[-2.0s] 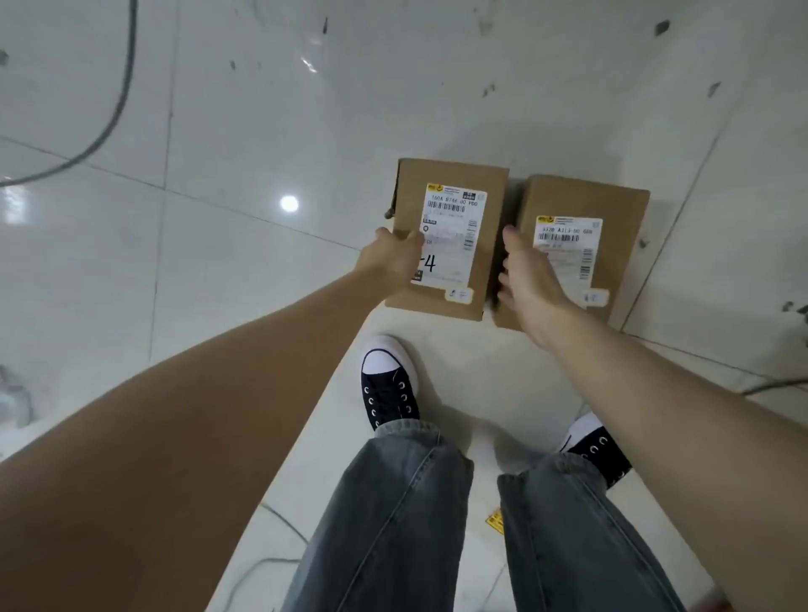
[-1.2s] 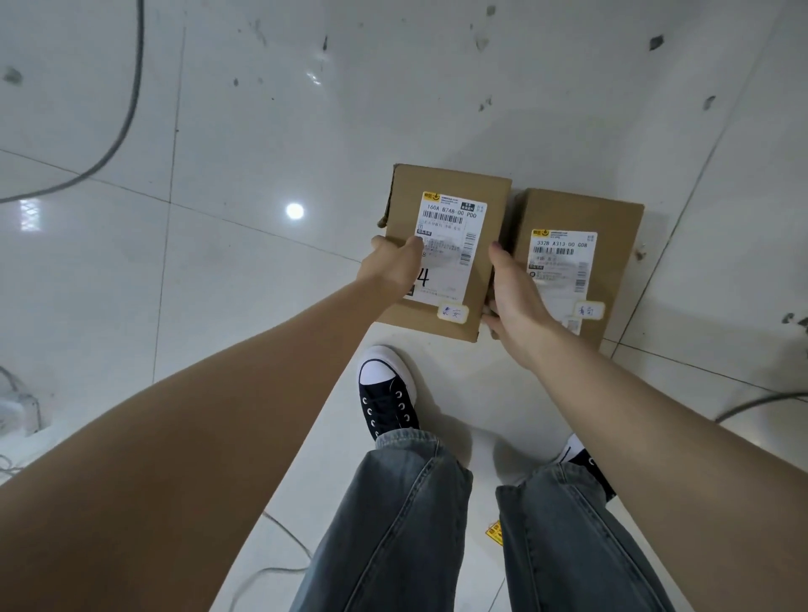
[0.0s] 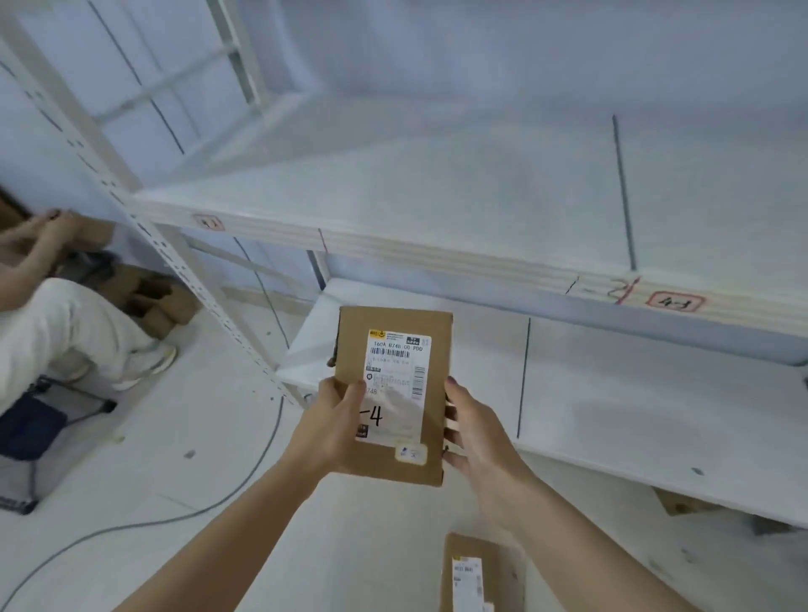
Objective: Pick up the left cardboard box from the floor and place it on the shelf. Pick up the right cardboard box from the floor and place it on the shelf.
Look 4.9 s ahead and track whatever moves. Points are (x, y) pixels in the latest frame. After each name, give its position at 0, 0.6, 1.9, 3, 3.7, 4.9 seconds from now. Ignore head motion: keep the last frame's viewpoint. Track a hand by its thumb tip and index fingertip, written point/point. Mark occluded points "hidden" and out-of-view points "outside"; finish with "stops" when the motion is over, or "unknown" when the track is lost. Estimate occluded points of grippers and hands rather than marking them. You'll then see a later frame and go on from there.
cardboard box with green and white tape: (390, 394) (240, 93) hidden hidden hidden hidden
left hand: (361, 378)/(359, 384) outside/(117, 43) unknown
right hand: (441, 377)/(412, 386) outside unknown

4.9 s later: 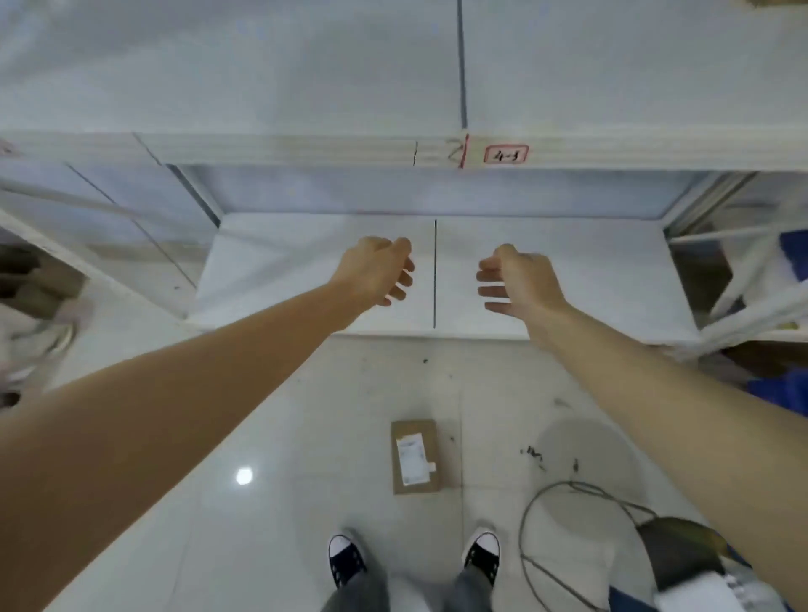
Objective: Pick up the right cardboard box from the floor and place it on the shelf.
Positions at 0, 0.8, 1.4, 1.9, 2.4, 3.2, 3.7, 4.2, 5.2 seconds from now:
cardboard box with handwritten numbers: (415, 457) (415, 457) (412, 459) (413, 453) (406, 397) hidden hidden hidden hidden
left hand: (404, 240)/(413, 266) (388, 445)/(391, 456) (401, 456)/(399, 463) (401, 453)/(398, 459) (378, 403)/(384, 407) outside unknown
right hand: (497, 249)/(476, 264) (443, 439)/(437, 449) (436, 460)/(428, 469) (434, 455)/(427, 468) (437, 401)/(425, 413) outside unknown

